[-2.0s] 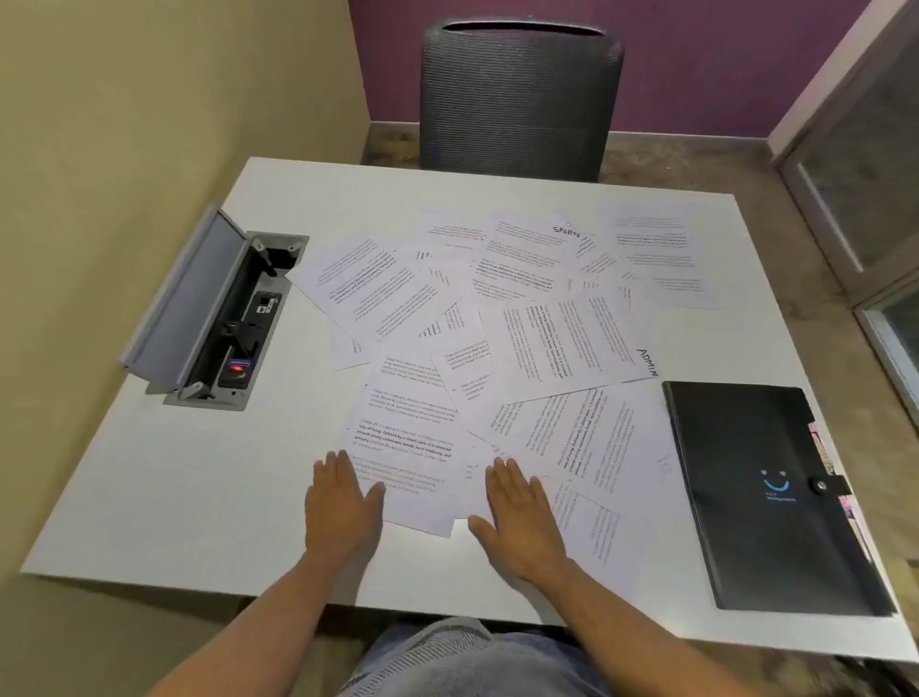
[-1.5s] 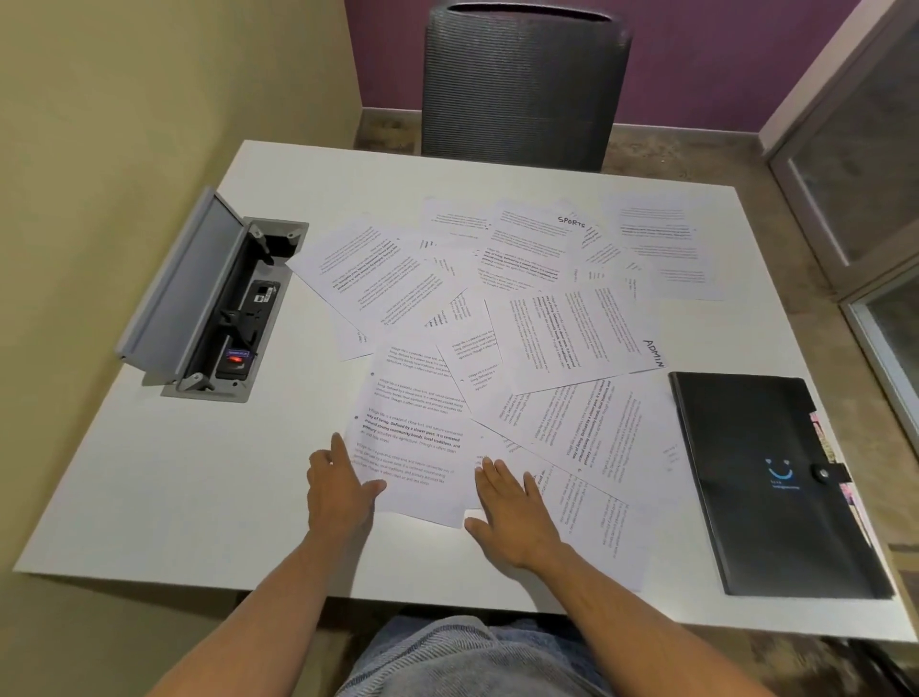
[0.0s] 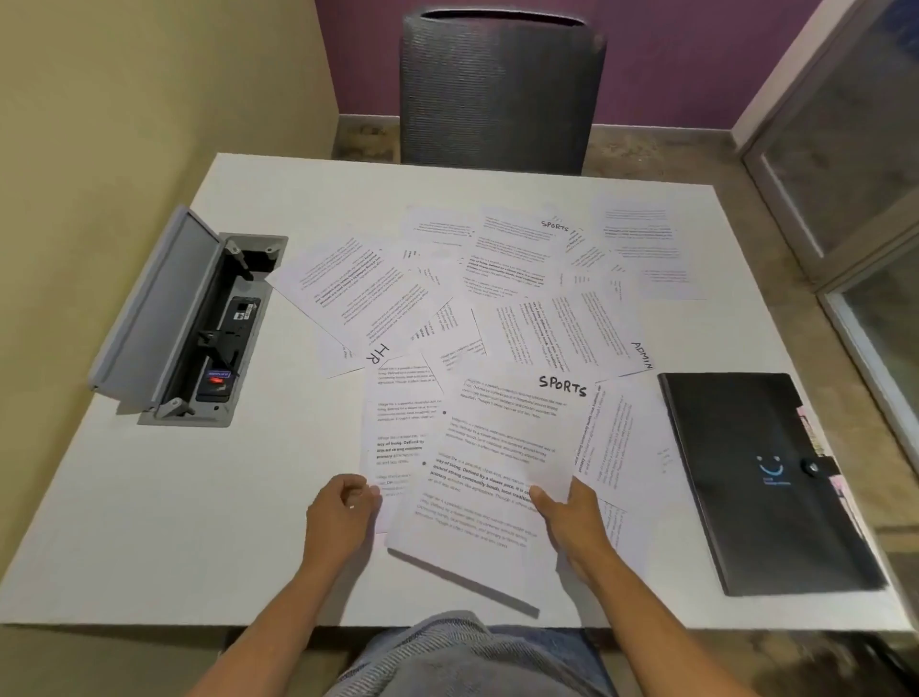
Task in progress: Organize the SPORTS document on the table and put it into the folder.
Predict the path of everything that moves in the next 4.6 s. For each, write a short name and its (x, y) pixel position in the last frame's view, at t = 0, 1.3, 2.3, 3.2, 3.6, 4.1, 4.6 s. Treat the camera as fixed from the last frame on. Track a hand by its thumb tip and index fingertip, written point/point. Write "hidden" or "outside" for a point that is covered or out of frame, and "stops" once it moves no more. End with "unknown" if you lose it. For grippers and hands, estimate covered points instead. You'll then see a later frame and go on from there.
white printed SPORTS papers: (491, 481) (535, 482) (514, 479) (496, 479) (500, 483) (500, 472) (515, 477)
white printed SPORTS papers: (402, 443) (407, 455) (332, 464) (506, 444) (512, 459) hidden hidden
left hand: (373, 491)/(367, 487) (362, 499)/(348, 501) (273, 503)/(260, 503) (437, 465)/(433, 445) (448, 459)/(429, 436) (460, 470)/(444, 446) (373, 484)/(315, 472)
right hand: (529, 486)/(539, 461) (571, 494)/(578, 468) (554, 488)/(560, 457) (537, 491)/(532, 472) (547, 491)/(541, 465) (568, 456)/(555, 442) (566, 476)/(570, 447)

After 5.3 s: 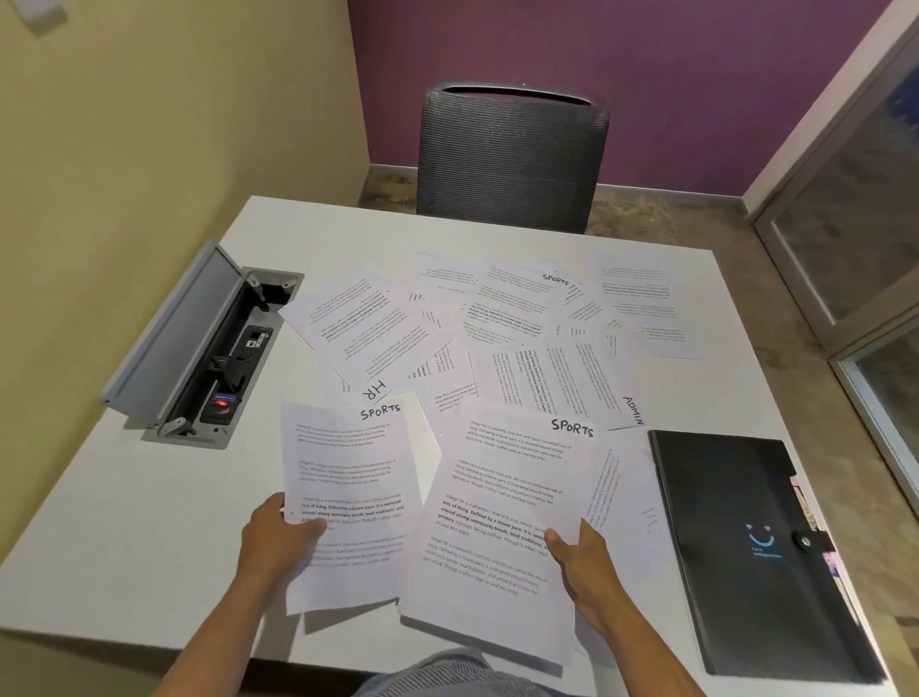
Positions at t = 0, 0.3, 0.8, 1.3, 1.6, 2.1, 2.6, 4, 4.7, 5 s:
white printed SPORTS papers: (500, 520) (490, 523) (533, 525) (511, 495) (495, 471) (525, 432) (549, 399) (548, 426) (545, 463) (539, 509)
white printed SPORTS papers: (352, 500) (350, 492) (519, 420) (563, 433) (554, 398) hidden hidden hidden hidden hidden
white printed SPORTS papers: (511, 310) (511, 310) (511, 310) (511, 310) (511, 310) (511, 310) (523, 292) (551, 256) (596, 299) (577, 389)
left hand: (322, 522)/(314, 506) (333, 483)/(334, 462) (425, 441)/(429, 414) (449, 467)/(445, 449) (452, 447)/(438, 425) (501, 406)/(487, 389) (501, 305)/(483, 296) (530, 249)/(525, 233) (555, 330)/(559, 328) (532, 393)/(528, 384)
right hand: (544, 532)/(551, 501) (535, 532)/(539, 502) (545, 528)/(547, 504) (536, 496)/(526, 483) (534, 493)/(524, 467) (564, 456)/(567, 432) (581, 413)/(584, 402) (584, 449)/(589, 428) (578, 485)/(581, 464) (579, 479)/(593, 462)

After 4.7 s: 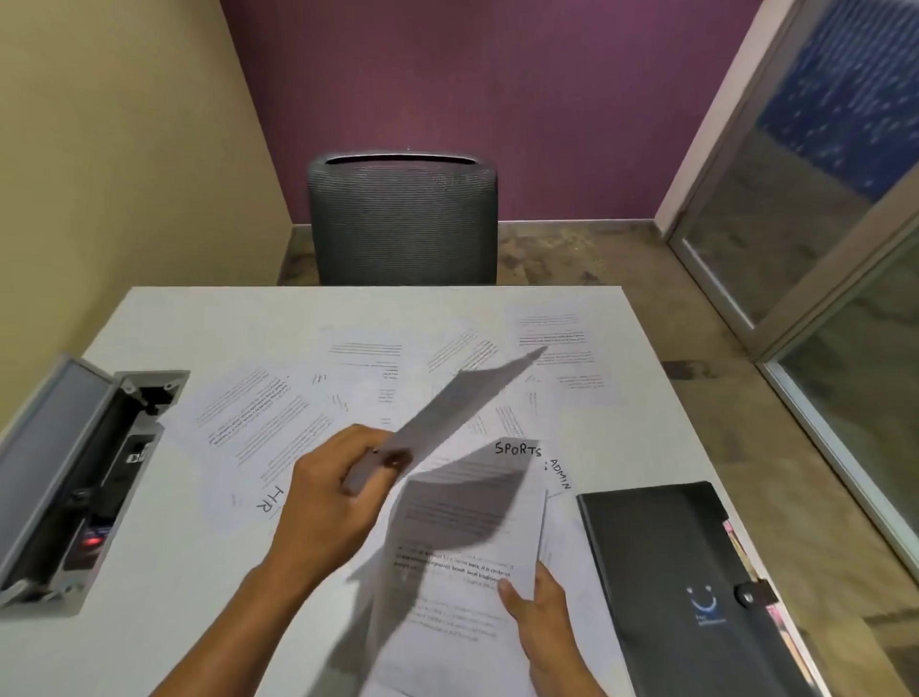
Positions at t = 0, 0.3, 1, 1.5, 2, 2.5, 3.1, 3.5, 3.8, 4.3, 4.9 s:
white printed SPORTS papers: (459, 568) (456, 629) (407, 640) (411, 647) (416, 616) (424, 607) (434, 607) (437, 625) (440, 646) (435, 633) (435, 649)
white printed SPORTS papers: (445, 414) (429, 546) (397, 680) hidden hidden hidden hidden hidden hidden hidden hidden
left hand: (405, 456)/(409, 453) (385, 538)/(380, 526) (350, 595)/(350, 584) (354, 616)/(344, 596) (354, 602)/(343, 595) (347, 571)/(347, 601) (329, 559)/(306, 614) (312, 554)/(296, 518) (324, 569)/(347, 562) (341, 567)/(343, 599) (314, 549)/(322, 566)
right hand: (498, 588)/(499, 562) (495, 585)/(513, 554) (466, 640)/(466, 597) (507, 597)/(466, 608) (474, 617)/(467, 592) (484, 609)/(482, 579) (498, 614)/(496, 588) (496, 626)/(495, 595) (497, 651)/(501, 596) (503, 630)/(500, 599) (504, 649)/(503, 605)

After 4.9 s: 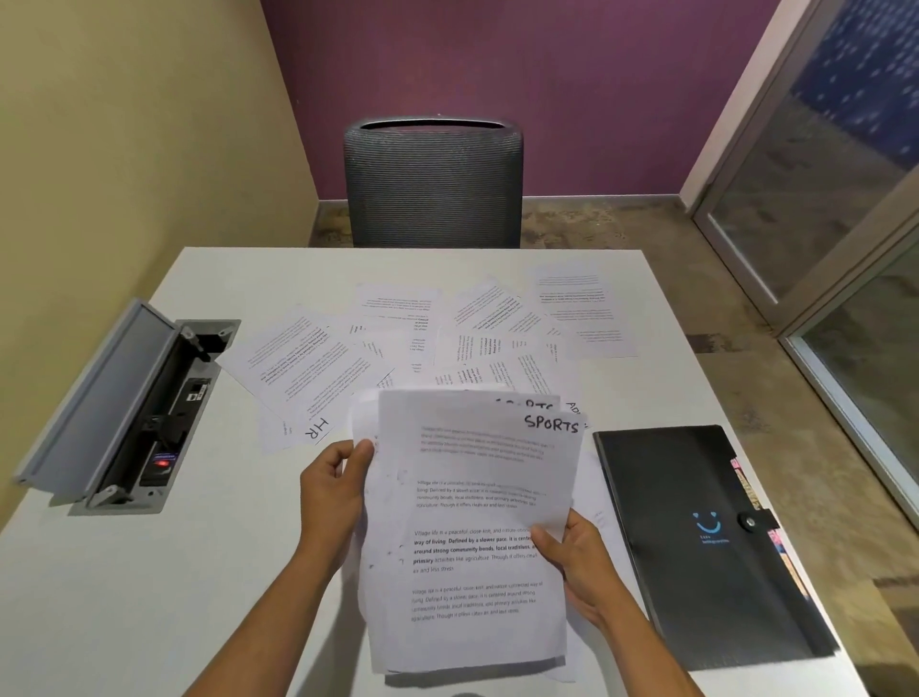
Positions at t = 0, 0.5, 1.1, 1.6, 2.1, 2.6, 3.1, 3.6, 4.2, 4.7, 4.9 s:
white printed SPORTS papers: (470, 529) (480, 532) (500, 519) (510, 555) (513, 523) (513, 506) (511, 491) (489, 478) (481, 463) (495, 472) (489, 505)
left hand: (369, 442)/(375, 456) (360, 430)/(382, 461) (391, 445)/(402, 446) (425, 447)/(426, 433) (474, 474)/(457, 456) (454, 486)/(429, 455) (457, 495)/(444, 480) (442, 500)/(436, 484) (437, 513)/(425, 485) (396, 516)/(391, 495) (404, 518)/(392, 487)
right hand: (528, 534)/(526, 506) (530, 533)/(527, 510) (566, 523)/(560, 504) (574, 539)/(572, 512) (574, 537)/(569, 510) (568, 508)/(583, 472) (560, 504)/(568, 475) (555, 526)/(585, 482) (560, 525)/(564, 501) (590, 505)/(592, 489) (573, 521)/(576, 491)

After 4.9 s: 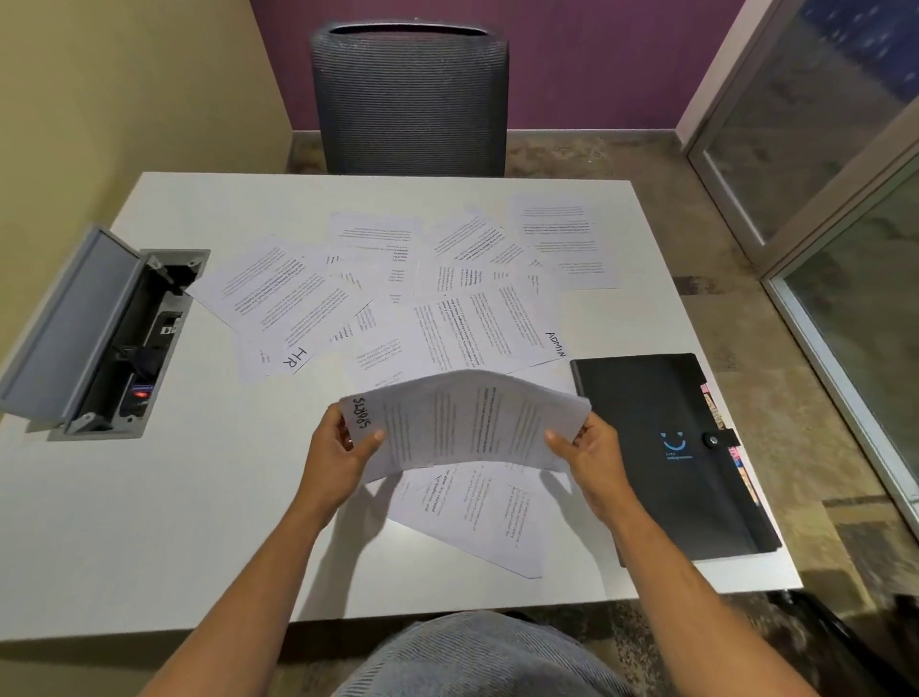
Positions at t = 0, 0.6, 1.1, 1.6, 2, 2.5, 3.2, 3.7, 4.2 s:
white printed SPORTS papers: (465, 423) (481, 440) (545, 438) (593, 432) (612, 446) (616, 455) (623, 450) stops
black folder with blue smiley: (671, 456) (671, 456) (671, 456) (671, 456) (671, 456) (671, 456) (671, 456) (700, 458) (731, 452)
left hand: (381, 433)/(369, 405) (365, 391)/(376, 395) (452, 426)/(426, 406) (568, 442)/(547, 418) (584, 444)/(573, 419) (593, 455)/(548, 418) (680, 492)/(670, 433) stops
right hand: (544, 434)/(548, 407) (561, 434)/(569, 422) (615, 485)/(624, 464) (666, 473)/(671, 451) (706, 479)/(712, 468) (725, 455)/(724, 458) (715, 441)/(711, 426) (718, 440)/(705, 426) (787, 440)/(771, 431)

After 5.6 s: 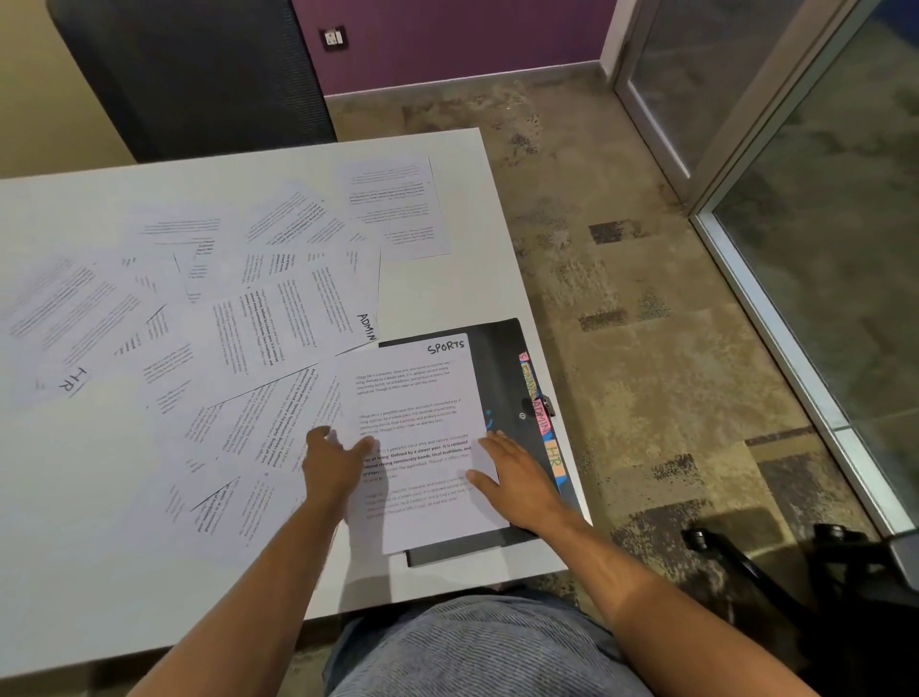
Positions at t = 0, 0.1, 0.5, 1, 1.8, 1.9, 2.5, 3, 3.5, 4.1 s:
white printed SPORTS papers: (421, 443) (423, 442) (441, 429) (586, 409) (661, 451) (660, 451) (667, 425) (650, 390) (585, 381) (564, 389)
left hand: (374, 440)/(331, 431) (374, 440)/(352, 436) (396, 423)/(398, 400) (463, 397)/(467, 415) (552, 432)/(496, 387) (552, 433)/(496, 387) (543, 422)/(496, 384) (515, 417)/(505, 438) (516, 415)/(504, 440) (512, 398)/(493, 428)
right hand: (469, 469)/(482, 433) (471, 469)/(481, 432) (491, 433)/(498, 407) (631, 432)/(626, 417) (702, 486)/(705, 468) (702, 485)/(705, 468) (706, 460)/(709, 444) (687, 422)/(695, 407) (637, 387)/(631, 369) (603, 372)/(594, 350)

